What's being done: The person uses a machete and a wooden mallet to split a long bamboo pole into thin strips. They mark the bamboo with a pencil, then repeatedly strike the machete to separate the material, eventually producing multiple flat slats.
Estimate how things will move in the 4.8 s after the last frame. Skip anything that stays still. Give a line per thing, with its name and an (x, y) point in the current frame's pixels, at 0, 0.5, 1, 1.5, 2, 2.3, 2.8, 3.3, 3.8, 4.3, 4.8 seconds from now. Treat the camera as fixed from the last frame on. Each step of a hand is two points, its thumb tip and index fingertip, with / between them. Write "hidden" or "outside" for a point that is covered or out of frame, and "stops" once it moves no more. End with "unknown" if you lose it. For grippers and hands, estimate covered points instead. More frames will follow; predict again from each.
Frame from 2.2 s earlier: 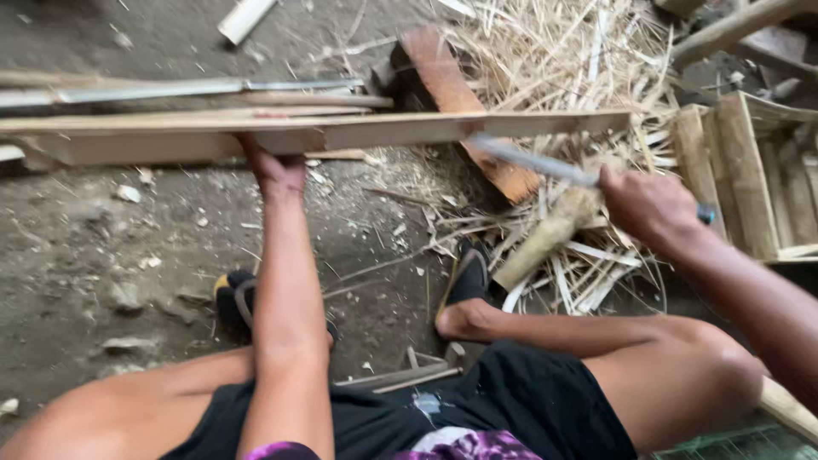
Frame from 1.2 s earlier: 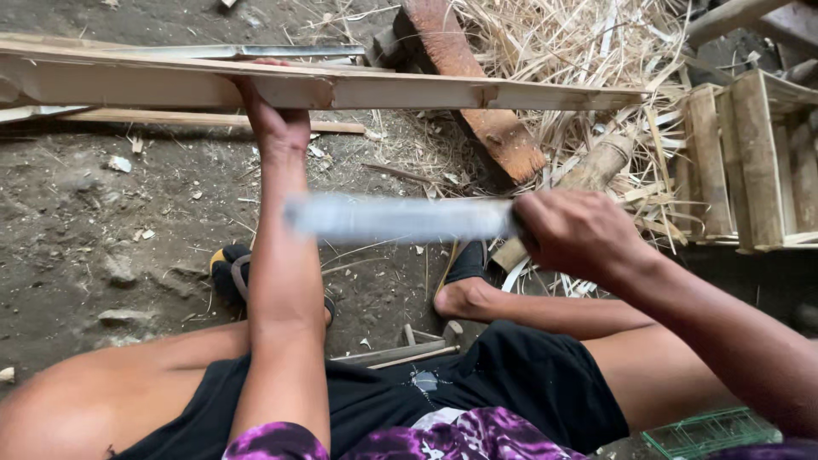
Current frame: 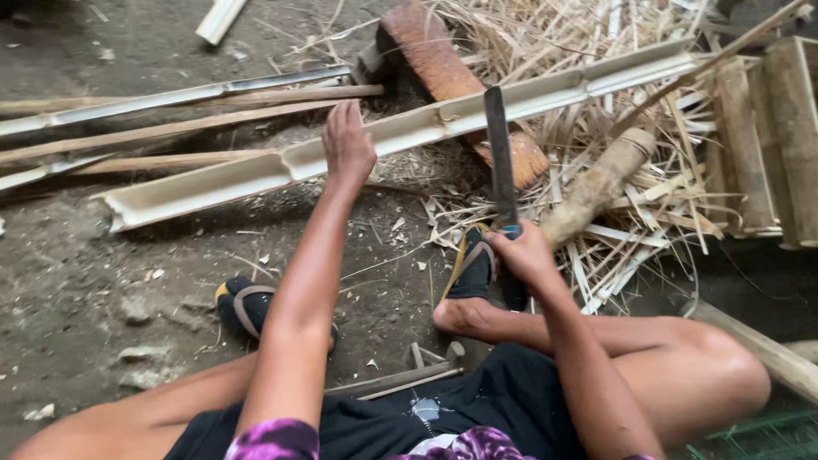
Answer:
machete with dark handle: (505, 192) (531, 187) (522, 208) (524, 167) (434, 136) (407, 163) (385, 147) (390, 170) (389, 152) (381, 158) (401, 151)
long half-split bamboo pole: (403, 132) (404, 124) (436, 161) (394, 34) outside outside outside outside outside outside outside
left hand: (363, 136)/(353, 103) (413, 175)/(417, 169) (427, 188)/(419, 166) (434, 26)/(431, 21) outside outside outside outside outside outside outside
right hand: (491, 236)/(502, 238) (502, 218)/(506, 224) (500, 224)/(501, 229) (482, 217)/(487, 218) (423, 198)/(436, 187) (401, 206)/(419, 197) (394, 185)/(412, 178) (391, 196)/(404, 188) (393, 194)/(403, 183) (387, 194)/(397, 197) (397, 194)/(409, 186)

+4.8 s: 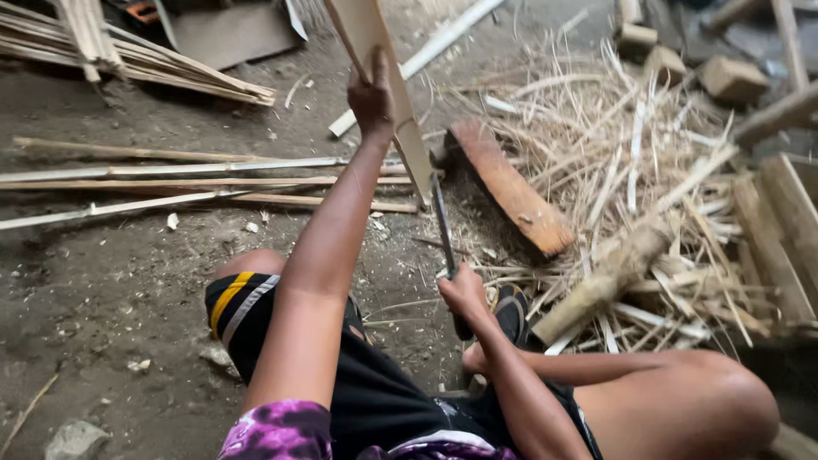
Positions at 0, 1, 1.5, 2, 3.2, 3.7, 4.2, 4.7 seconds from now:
machete with dark handle: (447, 249) (494, 305) (546, 270) (502, 293) (524, 310) (576, 245) (593, 263) (593, 263)
long half-split bamboo pole: (380, 64) (531, 92) (533, 88) (535, 83) (528, 95) (444, 97) (286, 288) (224, 325)
left hand: (377, 63)/(373, 67) (489, 41)/(484, 50) unknown
right hand: (444, 281)/(454, 277) (482, 328)/(498, 320) (516, 309)/(523, 309) (489, 316)/(489, 320) (536, 329)/(545, 324) (569, 270)/(581, 272) (529, 249)/(546, 224) (492, 291)/(492, 285)

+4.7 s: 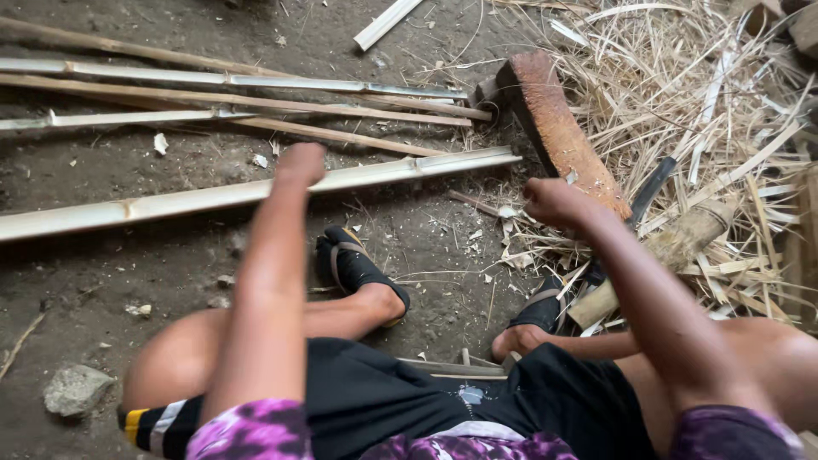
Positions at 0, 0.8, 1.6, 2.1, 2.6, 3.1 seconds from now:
long half-split bamboo pole: (236, 195) (238, 216) (248, 227) stops
narrow tan bamboo strip: hidden hidden hidden (267, 222) (254, 170) (283, 134)
left hand: (314, 165)/(318, 160) (364, 213)/(365, 210) (373, 205)/(370, 202) (368, 200)/(372, 193) (335, 113)/(329, 145) (329, 136)/(328, 121)
right hand: (530, 205)/(529, 199) (486, 198)/(485, 191) (487, 164)/(483, 160) (498, 139)/(495, 138) (542, 85)/(544, 85) (473, 142)/(471, 134)

